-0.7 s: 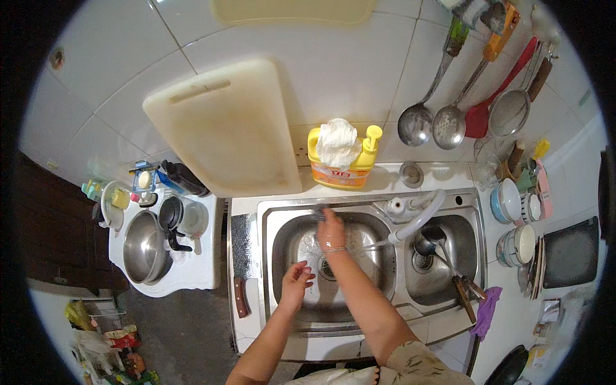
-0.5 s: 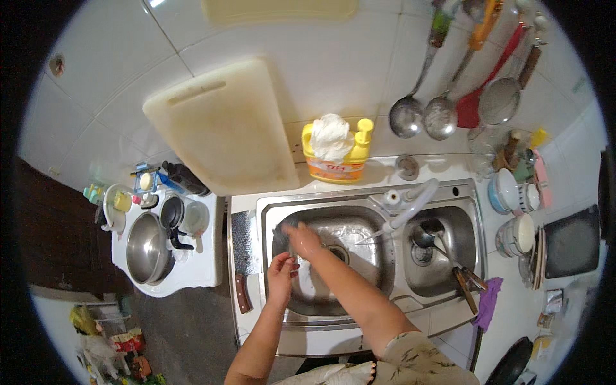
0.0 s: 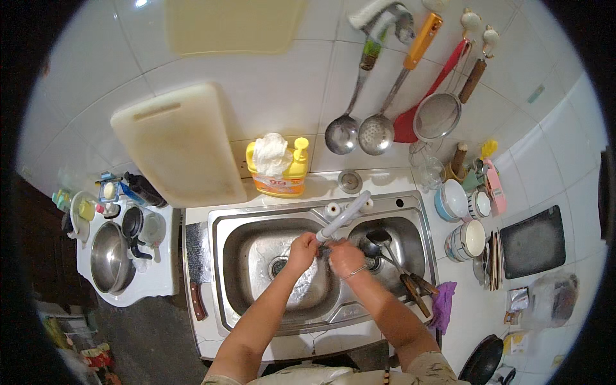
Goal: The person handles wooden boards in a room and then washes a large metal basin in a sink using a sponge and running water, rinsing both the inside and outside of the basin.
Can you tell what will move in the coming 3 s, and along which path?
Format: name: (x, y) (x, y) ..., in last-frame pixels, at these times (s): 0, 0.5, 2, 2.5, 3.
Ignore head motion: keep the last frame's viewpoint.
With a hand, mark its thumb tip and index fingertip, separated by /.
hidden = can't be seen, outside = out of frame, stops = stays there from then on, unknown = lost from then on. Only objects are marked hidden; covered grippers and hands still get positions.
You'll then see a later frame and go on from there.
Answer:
steel wool scrubber: (324, 250) (309, 249) (342, 232) stops
left hand: (315, 241)/(316, 242) (297, 242)/(296, 237) (283, 263)/(278, 254) (277, 299)/(274, 287) (266, 308)/(261, 296)
right hand: (336, 253)/(335, 245) (325, 253)/(322, 244) (336, 251)/(333, 243) (302, 275)/(298, 271) (295, 286)/(291, 278)

